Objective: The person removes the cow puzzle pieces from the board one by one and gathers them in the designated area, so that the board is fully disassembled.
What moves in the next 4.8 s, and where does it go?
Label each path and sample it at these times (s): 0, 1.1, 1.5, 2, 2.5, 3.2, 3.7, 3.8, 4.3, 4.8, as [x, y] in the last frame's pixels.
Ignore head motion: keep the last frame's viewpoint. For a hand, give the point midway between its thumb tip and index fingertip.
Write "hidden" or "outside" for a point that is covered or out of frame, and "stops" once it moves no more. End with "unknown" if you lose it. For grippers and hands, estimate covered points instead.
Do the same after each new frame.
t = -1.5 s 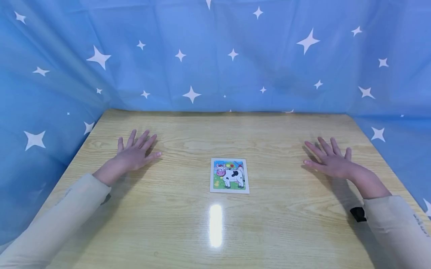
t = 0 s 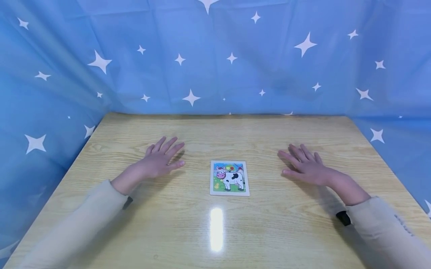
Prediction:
left hand: [189, 153] [214, 165] [216, 167] [220, 171] [220, 172] unknown
right hand: [286, 161] [265, 169] [259, 170] [252, 172] [244, 173] [239, 179] [238, 181] [237, 182] stops

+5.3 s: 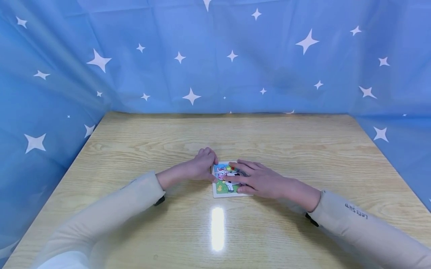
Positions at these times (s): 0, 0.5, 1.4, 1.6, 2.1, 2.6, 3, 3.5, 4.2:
blue corner puzzle piece with cow's head: [220, 169] [220, 168] [217, 166] [214, 166] [207, 167] [191, 167] [181, 167] [170, 167] [156, 165]
left hand: [222, 175] [222, 172] [220, 163] [216, 162] [209, 162] [192, 162] [182, 162] [172, 164] [157, 161]

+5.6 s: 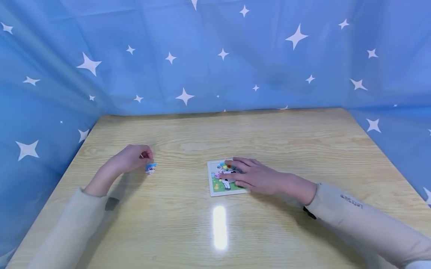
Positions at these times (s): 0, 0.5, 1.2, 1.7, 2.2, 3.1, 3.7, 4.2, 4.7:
left hand: [154, 161] [170, 161] [190, 166] [207, 169] [217, 169] [223, 170] stops
right hand: [232, 180] [234, 180] [235, 174] [237, 173] stops

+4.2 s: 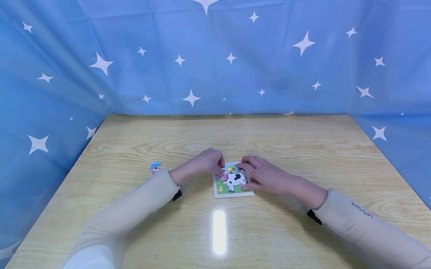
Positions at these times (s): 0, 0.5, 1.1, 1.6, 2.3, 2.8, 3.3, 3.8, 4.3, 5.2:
puzzle piece with yellow and red spots: [231, 169] [231, 169] [231, 168] [229, 166] [219, 165] [211, 164] [201, 164] [190, 164] [180, 164] [169, 167]
left hand: [228, 173] [228, 172] [229, 167] [229, 165] [220, 163] [211, 162] [201, 161] [190, 162] [180, 163] [169, 164]

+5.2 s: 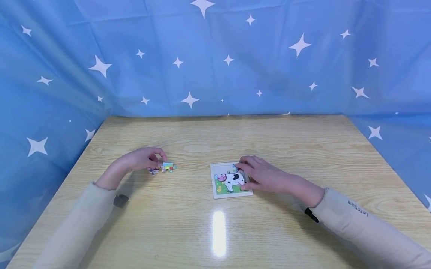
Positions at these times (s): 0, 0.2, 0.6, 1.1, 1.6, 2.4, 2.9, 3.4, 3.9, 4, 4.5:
left hand: [168, 165] [167, 165] [165, 164] [165, 163] [172, 165] [191, 171] [201, 172] [214, 173] [225, 172] [227, 173] [234, 174]

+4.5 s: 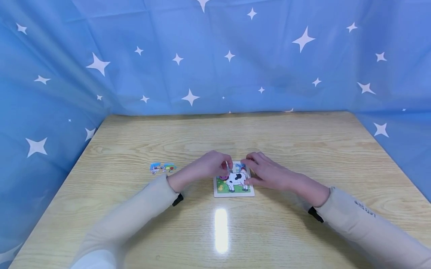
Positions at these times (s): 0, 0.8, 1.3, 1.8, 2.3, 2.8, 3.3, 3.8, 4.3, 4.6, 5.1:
left hand: [235, 173] [240, 172] [241, 175] [240, 175] [242, 178] [242, 176] [241, 177] [241, 177] [241, 177] [241, 177] [242, 166]

